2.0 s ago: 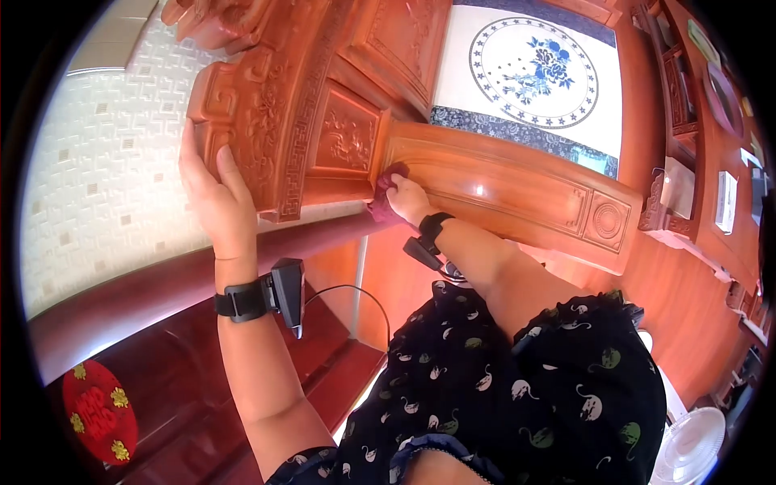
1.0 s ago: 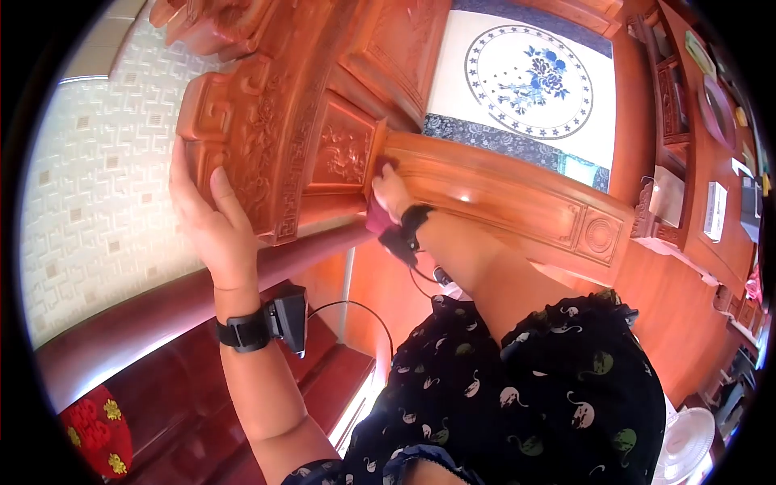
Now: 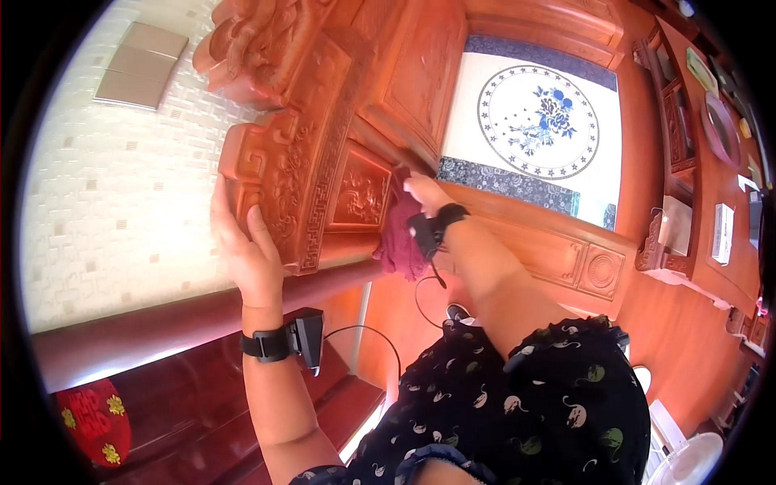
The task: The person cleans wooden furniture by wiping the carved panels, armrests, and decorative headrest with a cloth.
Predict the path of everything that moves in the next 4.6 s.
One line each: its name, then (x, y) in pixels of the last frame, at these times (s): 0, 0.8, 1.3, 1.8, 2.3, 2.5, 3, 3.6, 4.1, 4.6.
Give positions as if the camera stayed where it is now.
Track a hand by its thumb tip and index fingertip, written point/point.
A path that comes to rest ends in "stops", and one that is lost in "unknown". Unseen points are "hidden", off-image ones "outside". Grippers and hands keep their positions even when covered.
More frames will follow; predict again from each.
burgundy cleaning cloth: (400, 228) (356, 163) (347, 191) (359, 269) (378, 283) (395, 273) (369, 315) (382, 159) (371, 125) (329, 159)
left hand: (250, 207)/(219, 181) (250, 208)/(219, 179) (252, 212)/(218, 182) (253, 218)/(214, 188) (378, 301)/(369, 276) (384, 300)/(387, 276) (322, 302)/(349, 285) (259, 275)/(242, 251) (250, 253)/(250, 232) (248, 258)/(240, 228)
right hand: (406, 186)/(399, 173) (357, 171)/(357, 156) (344, 197)/(345, 157) (361, 268)/(341, 229) (377, 249)/(354, 258) (396, 236)/(372, 220) (393, 309)/(385, 285) (393, 131)/(374, 114) (344, 138)/(345, 111) (332, 176)/(331, 152)

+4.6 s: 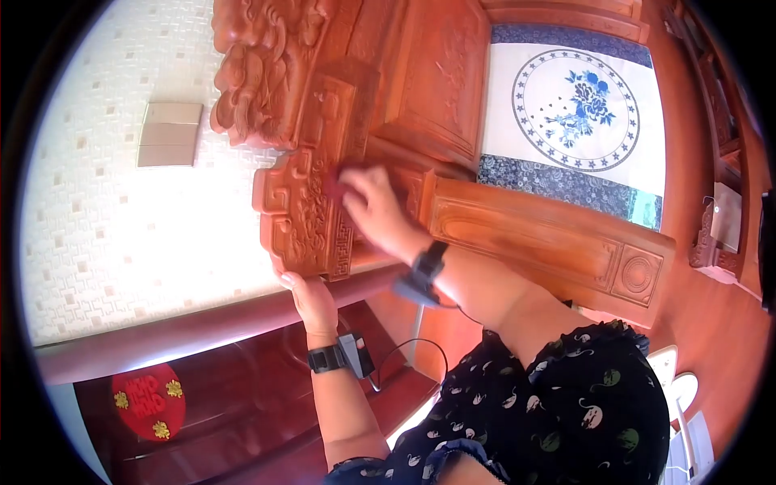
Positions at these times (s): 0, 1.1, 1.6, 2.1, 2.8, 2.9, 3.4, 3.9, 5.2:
burgundy cleaning cloth: (343, 184) (295, 54) (285, 76) (281, 96) (239, 83) (231, 100) (228, 112) (226, 115) (287, 123)
right hand: (348, 198)/(344, 179) (305, 70)/(301, 54) (313, 88)/(295, 81) (298, 112)/(285, 100) (255, 99)/(243, 87) (246, 114)/(231, 104) (244, 124)/(228, 113) (243, 120)/(230, 109) (285, 107)/(283, 94)

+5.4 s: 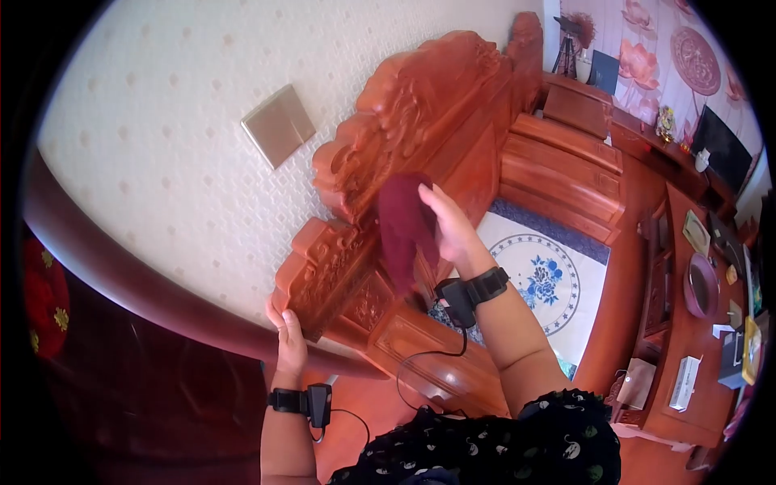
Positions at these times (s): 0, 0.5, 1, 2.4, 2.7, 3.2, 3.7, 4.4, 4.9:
burgundy cleaning cloth: (405, 228) (370, 288) (313, 306) (361, 227) (368, 228) (365, 231) (356, 233) (354, 223) (362, 219)
left hand: (285, 310)/(271, 292) (324, 340)/(307, 295) (257, 303)/(270, 286) (315, 195)/(315, 191) (317, 195)/(318, 193) (314, 195)/(315, 192) (312, 204)/(314, 199) (304, 199)/(311, 190) (303, 176)/(312, 169)
right hand: (419, 189)/(403, 182) (402, 240)/(372, 240) (371, 273)/(371, 253) (408, 210)/(398, 203) (417, 219)/(406, 213) (411, 224)/(404, 219) (412, 239)/(404, 232) (424, 230)/(415, 220) (410, 192)/(398, 188)

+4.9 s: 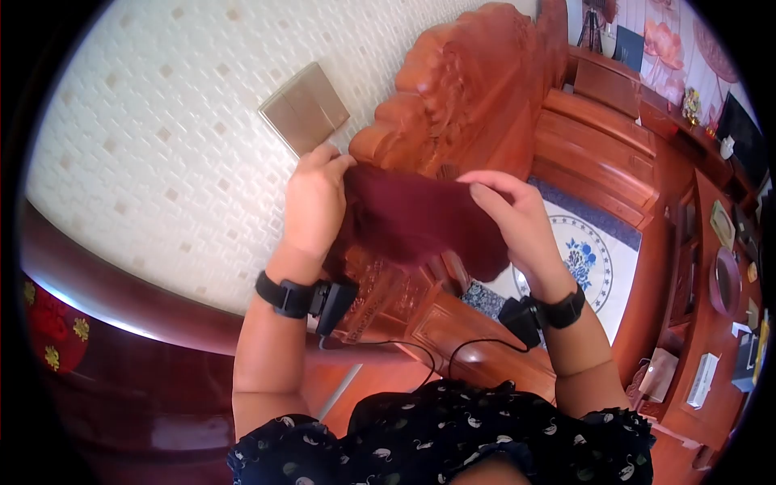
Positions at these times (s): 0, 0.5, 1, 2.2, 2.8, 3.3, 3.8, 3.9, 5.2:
burgundy cleaning cloth: (415, 221) (431, 216) (423, 213) (490, 279) (411, 110) (389, 166) (387, 167) (388, 167) (355, 183)
left hand: (338, 169)/(349, 161) (341, 179)/(354, 164) (339, 182)/(350, 160) (421, 259)/(439, 241) (351, 294)/(351, 261) (341, 287)/(353, 262) (342, 288)/(354, 260) (342, 288)/(354, 261) (340, 291)/(351, 266)
right hand: (472, 192)/(458, 187) (495, 182)/(480, 176) (481, 188)/(467, 182) (554, 271)/(548, 261) (410, 137)/(396, 107) (383, 126)/(375, 120) (377, 121)/(367, 116) (380, 122)/(369, 116) (359, 165)/(344, 157)

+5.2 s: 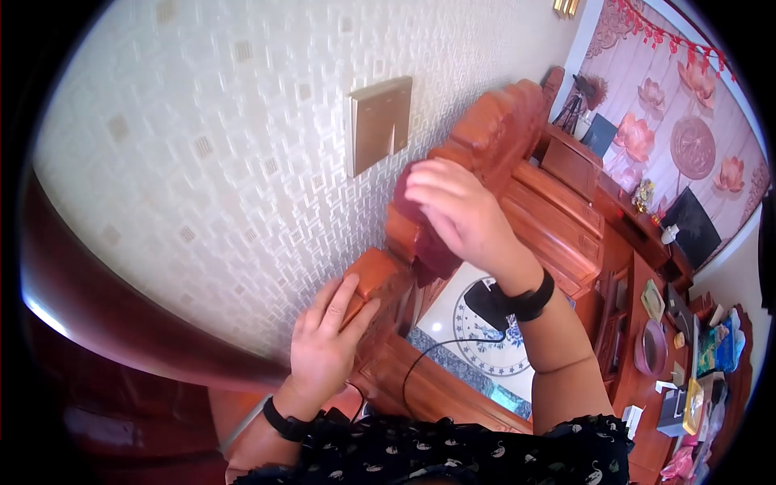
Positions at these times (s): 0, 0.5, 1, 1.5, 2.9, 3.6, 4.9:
burgundy cleaning cloth: (421, 224) (426, 238) (429, 250) (451, 241) (449, 241) (450, 252) (530, 186)
right hand: (428, 207)/(419, 195) (417, 197)/(415, 178) (448, 236)/(446, 217) (468, 206)/(471, 182) (465, 206)/(462, 186) (469, 209)/(463, 191) (554, 147)/(538, 127)

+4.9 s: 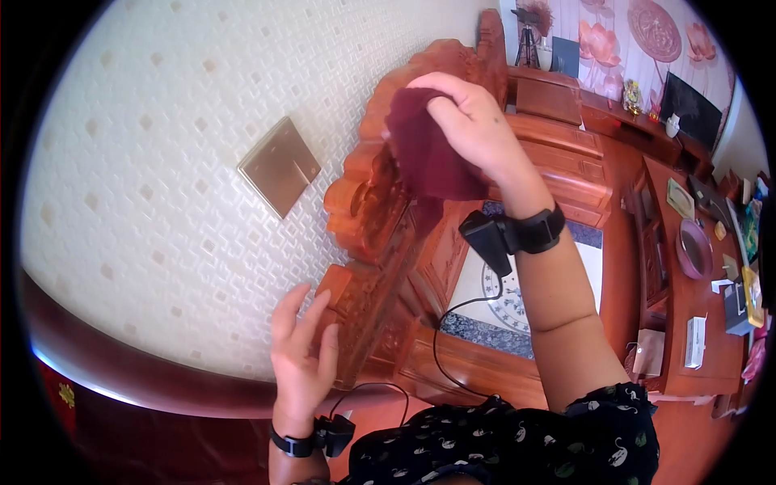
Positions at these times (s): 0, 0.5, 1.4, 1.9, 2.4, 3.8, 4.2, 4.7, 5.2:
burgundy cleaning cloth: (427, 152) (457, 240) (393, 217) (396, 215) (395, 211) (400, 206) (400, 210) stops
left hand: (327, 327)/(325, 296) (437, 238)/(441, 217) (354, 131)/(344, 129) (342, 142)/(344, 142) (347, 129)/(342, 131) (344, 133)/(343, 134) (349, 135)/(345, 139) (350, 138)/(343, 137) (356, 133)/(352, 135)
right hand: (430, 102)/(405, 93) (484, 151)/(440, 142) (440, 168)/(419, 156) (458, 172)/(439, 159) (444, 170)/(424, 160) (453, 169)/(434, 159) (458, 190)/(438, 178) (458, 199)/(438, 187) (461, 202)/(443, 190)

